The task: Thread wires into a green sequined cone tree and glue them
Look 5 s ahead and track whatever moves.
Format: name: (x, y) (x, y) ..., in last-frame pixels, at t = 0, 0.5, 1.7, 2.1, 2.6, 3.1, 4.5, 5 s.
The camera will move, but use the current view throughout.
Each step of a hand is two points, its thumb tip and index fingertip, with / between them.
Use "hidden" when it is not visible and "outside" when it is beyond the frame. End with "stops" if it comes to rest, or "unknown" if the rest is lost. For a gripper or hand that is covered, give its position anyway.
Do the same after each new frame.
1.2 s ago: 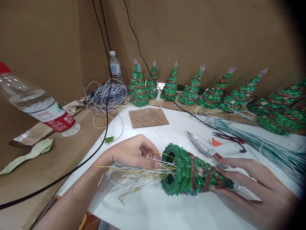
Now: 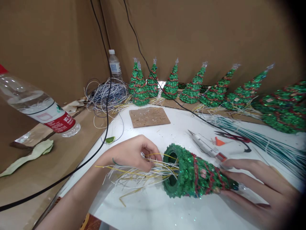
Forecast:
left hand: (149, 168)/(160, 167) (148, 165)/(161, 166) (151, 171)/(164, 163) (153, 170)/(163, 156) (153, 170)/(163, 158) (153, 169)/(162, 161) (156, 161)/(164, 156) (154, 161)/(164, 155)

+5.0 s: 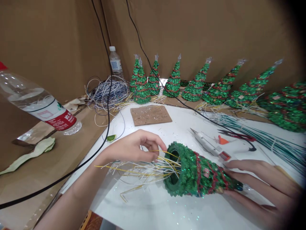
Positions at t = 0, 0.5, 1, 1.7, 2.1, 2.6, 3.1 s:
left hand: (155, 160)/(166, 153) (157, 170)/(167, 158) (157, 166)/(167, 160) (157, 160)/(167, 157) (158, 160)/(169, 154) (161, 177)/(166, 156) (161, 173)/(165, 157)

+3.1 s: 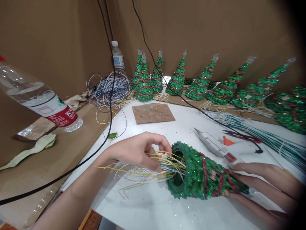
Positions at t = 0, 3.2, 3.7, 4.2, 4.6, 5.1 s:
green sequined cone tree: (201, 174) (198, 173) (197, 172) (194, 168) (209, 179) (213, 179)
bundle of yellow and white wires: (152, 172) (155, 167) (153, 169) (149, 178) (153, 194) (158, 192)
left hand: (165, 174)/(169, 157) (164, 186)/(170, 160) (157, 191)/(167, 170) (163, 205)/(166, 187) (178, 227)/(178, 199) (171, 210)/(174, 194)
right hand: (235, 187)/(231, 176) (232, 188)/(230, 178) (235, 185)/(232, 178) (238, 175)/(232, 164) outside/(221, 228) outside/(169, 197)

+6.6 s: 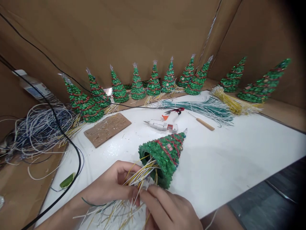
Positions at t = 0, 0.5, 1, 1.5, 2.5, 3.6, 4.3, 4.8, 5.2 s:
left hand: (141, 194)/(146, 178) (141, 201)/(147, 185) (142, 201)/(146, 186) (139, 206)/(143, 187) (142, 194)/(147, 188) (141, 191)/(149, 185) (142, 193)/(146, 183) (138, 199)/(142, 187) (136, 190)/(141, 186)
right hand: (157, 206)/(141, 192) (156, 204)/(143, 190) (153, 206)/(141, 191) (153, 206)/(140, 192) (150, 210)/(137, 195) (149, 214)/(136, 195) (150, 217)/(135, 192) (150, 215)/(134, 189) (149, 215)/(137, 192)

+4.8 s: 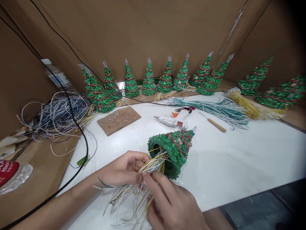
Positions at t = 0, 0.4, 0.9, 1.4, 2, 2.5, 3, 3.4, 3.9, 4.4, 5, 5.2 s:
bundle of yellow and white wires: (142, 178) (142, 178) (143, 177) (143, 178) (143, 178) (143, 178) (144, 179) (145, 180) (140, 180) (152, 172) (156, 169) (155, 168)
left hand: (149, 181)/(151, 173) (146, 175)/(150, 172) (150, 177)/(150, 174) (149, 175)/(152, 175) (150, 174)/(152, 175) (150, 174)/(153, 174) (149, 177)/(154, 173) (149, 173)/(152, 171) (146, 159)/(149, 164) (150, 175)/(151, 150) (152, 170)/(157, 158) (149, 171)/(157, 160)
right hand: (158, 199)/(144, 174) (157, 198)/(147, 177) (157, 198)/(147, 173) (159, 199)/(148, 174) (158, 198)/(146, 173) (158, 200)/(146, 175) (159, 199)/(145, 173) (159, 201)/(145, 173) (162, 203)/(146, 183) (223, 216)/(213, 205) (206, 135)/(194, 123) (203, 135)/(192, 125)

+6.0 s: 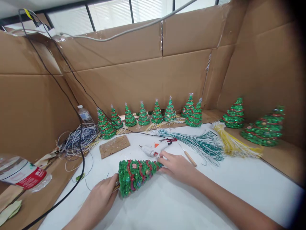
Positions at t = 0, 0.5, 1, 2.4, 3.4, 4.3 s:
green sequined cone tree: (136, 175) (133, 174) (131, 175) (125, 128) (137, 120) (135, 122)
bundle of yellow and white wires: (116, 187) (112, 185) (107, 192) (99, 157) (124, 123) hidden
left hand: (113, 186)/(120, 178) (112, 183)/(117, 185) (109, 195)/(121, 175) (118, 137)/(117, 148) (130, 124)/(129, 123) (130, 137)/(126, 134)
right hand: (161, 170)/(160, 163) (157, 173)/(159, 167) (156, 176)/(154, 166) (132, 103)/(132, 107) (132, 105)/(136, 106) (131, 108)/(134, 107)

